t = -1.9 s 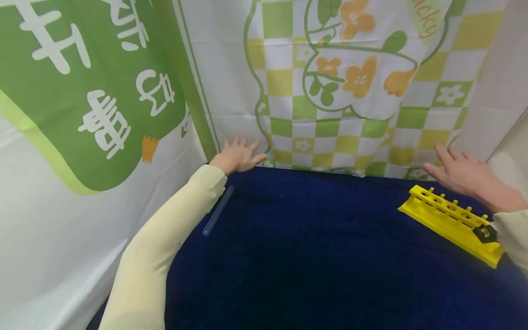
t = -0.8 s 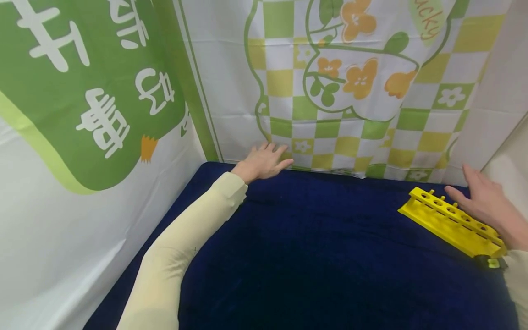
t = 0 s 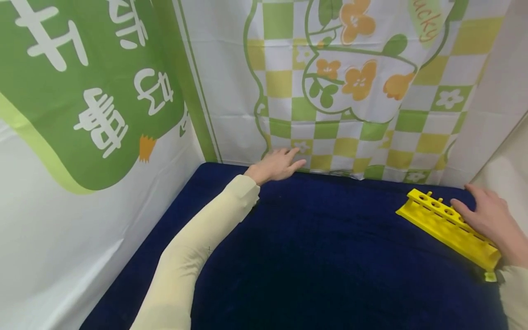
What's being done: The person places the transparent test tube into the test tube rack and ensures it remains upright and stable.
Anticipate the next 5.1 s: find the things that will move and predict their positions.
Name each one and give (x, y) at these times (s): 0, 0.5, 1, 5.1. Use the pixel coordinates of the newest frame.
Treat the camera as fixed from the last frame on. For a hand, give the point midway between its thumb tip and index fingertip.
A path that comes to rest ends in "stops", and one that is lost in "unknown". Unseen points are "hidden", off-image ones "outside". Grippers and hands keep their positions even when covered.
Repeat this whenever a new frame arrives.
left hand: (295, 155) (308, 155) (317, 156) (382, 187)
right hand: (450, 190) (452, 200) (452, 210) (484, 228)

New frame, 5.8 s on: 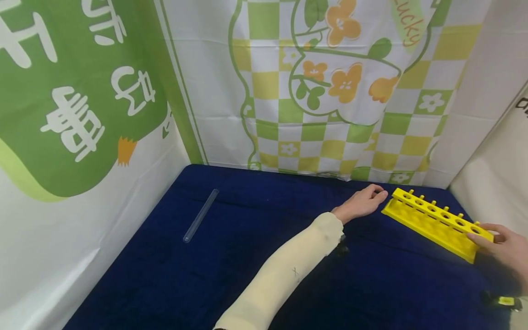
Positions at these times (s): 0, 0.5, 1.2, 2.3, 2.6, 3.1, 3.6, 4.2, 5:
yellow test tube rack: (436, 223) (435, 223) (435, 222) (433, 223) (431, 222) (430, 222) (430, 222) (427, 221) (422, 221)
right hand: (464, 228) (464, 227) (464, 228) (464, 230) (461, 230) (461, 229) (461, 227) (459, 225) (453, 223)

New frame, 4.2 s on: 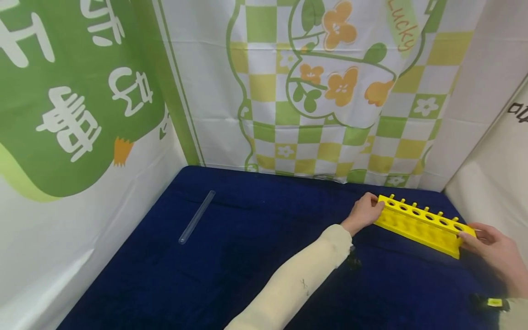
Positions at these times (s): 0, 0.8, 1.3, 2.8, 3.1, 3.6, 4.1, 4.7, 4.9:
yellow test tube rack: (422, 224) (417, 224) (413, 222) (405, 221) (401, 219) (396, 217) (393, 217) (388, 217) (387, 217)
left hand: (371, 201) (368, 202) (364, 202) (356, 202) (353, 201) (347, 200) (345, 200) (341, 200) (340, 200)
right hand: (453, 227) (448, 225) (443, 223) (431, 220) (429, 218) (422, 217) (418, 216) (413, 215) (412, 215)

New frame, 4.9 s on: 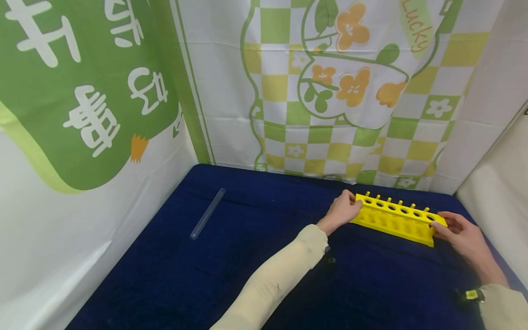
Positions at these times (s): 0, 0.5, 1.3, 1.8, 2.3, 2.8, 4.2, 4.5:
yellow test tube rack: (397, 218) (393, 217) (384, 216) (378, 215) (373, 215) (369, 214) (358, 214) (357, 214)
left hand: (349, 200) (345, 200) (337, 199) (332, 199) (327, 199) (323, 199) (313, 201) (312, 200)
right hand: (423, 217) (418, 217) (408, 214) (403, 212) (398, 212) (393, 212) (382, 209) (381, 209)

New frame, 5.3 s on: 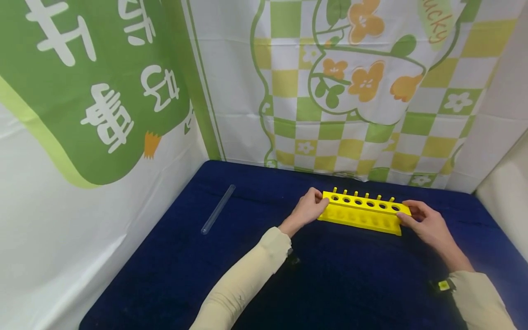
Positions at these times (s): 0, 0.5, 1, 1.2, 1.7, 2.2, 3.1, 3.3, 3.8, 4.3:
yellow test tube rack: (363, 211) (359, 211) (355, 211) (354, 211) (351, 210) (349, 211) (341, 210) (339, 210) (336, 210) (331, 210)
left hand: (317, 198) (314, 197) (309, 198) (308, 198) (305, 197) (302, 198) (295, 197) (294, 197) (291, 197) (287, 197)
right hand: (389, 207) (385, 207) (380, 206) (379, 206) (376, 205) (373, 205) (365, 204) (364, 204) (360, 204) (355, 204)

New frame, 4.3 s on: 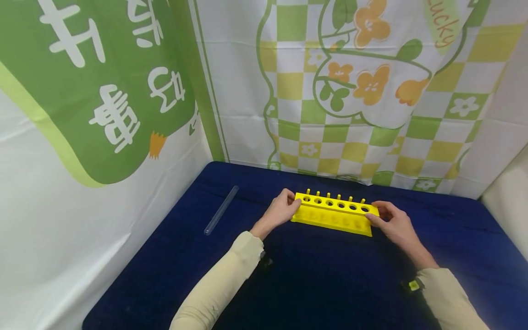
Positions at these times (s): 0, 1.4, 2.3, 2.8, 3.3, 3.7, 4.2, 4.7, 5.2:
left hand: (290, 199) (287, 197) (268, 186) (261, 185) (249, 183) (244, 185) (239, 189) (234, 190) (230, 191)

